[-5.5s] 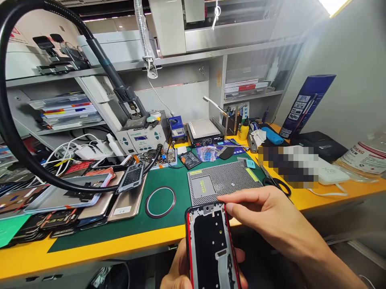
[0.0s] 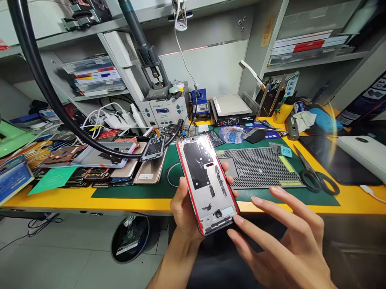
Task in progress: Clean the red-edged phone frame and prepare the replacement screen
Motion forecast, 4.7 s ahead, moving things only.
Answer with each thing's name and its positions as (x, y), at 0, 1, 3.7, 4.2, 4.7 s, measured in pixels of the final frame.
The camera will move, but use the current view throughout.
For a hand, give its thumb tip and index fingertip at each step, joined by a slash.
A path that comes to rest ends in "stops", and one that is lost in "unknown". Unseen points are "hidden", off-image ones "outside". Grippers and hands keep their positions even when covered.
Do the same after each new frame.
red-edged phone frame: (207, 184) (211, 198) hidden hidden outside
white brush with black handle: (254, 77) (254, 77) (254, 77) (257, 49) (114, 236)
left hand: (184, 173)/(221, 162) (185, 199)/(226, 182) unknown

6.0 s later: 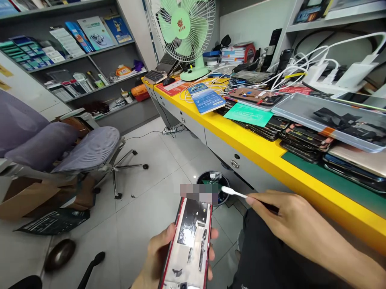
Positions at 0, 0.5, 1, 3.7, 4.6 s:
red-edged phone frame: (189, 245) (195, 240) (197, 234) (210, 191) (202, 189)
white brush with black handle: (247, 197) (233, 195) (239, 217) (278, 234) (271, 214)
left hand: (173, 222)/(213, 231) (178, 225)/(209, 219) (183, 218)/(210, 213) (201, 194)/(216, 170) (189, 190)/(201, 161)
right hand: (245, 198)/(245, 209) (243, 202)/(236, 210) (240, 209)/(243, 231) (286, 245)/(282, 251) (277, 229)/(272, 227)

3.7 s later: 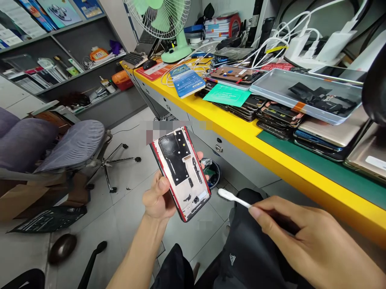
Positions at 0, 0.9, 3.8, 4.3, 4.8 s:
red-edged phone frame: (180, 173) (173, 171) (207, 216) hidden hidden
white brush with black handle: (249, 206) (246, 189) (226, 213) (228, 230) (234, 176)
left hand: (167, 176)/(189, 152) (155, 173)/(175, 145) (187, 195)/(232, 204) unknown
right hand: (251, 215)/(250, 220) (248, 202)/(245, 201) (232, 223)/(227, 220) (239, 224)/(228, 223) (243, 188)/(234, 188)

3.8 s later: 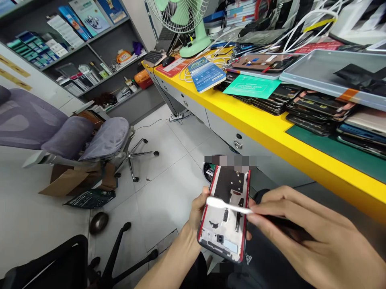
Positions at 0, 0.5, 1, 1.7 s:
red-edged phone frame: (225, 211) hidden hidden (216, 223)
white brush with black handle: (246, 211) (249, 228) (257, 174) (242, 182)
right hand: (254, 221)/(248, 218) (261, 224)/(248, 221) (267, 187)/(256, 186) (259, 187)/(246, 189)

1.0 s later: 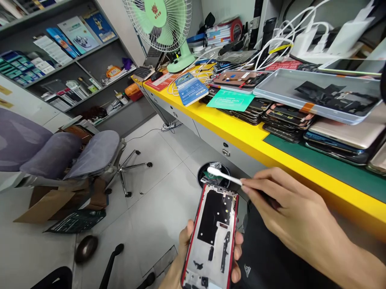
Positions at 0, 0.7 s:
white brush with black handle: (240, 182) (229, 191)
right hand: (249, 195)/(240, 194) (243, 195)/(232, 198)

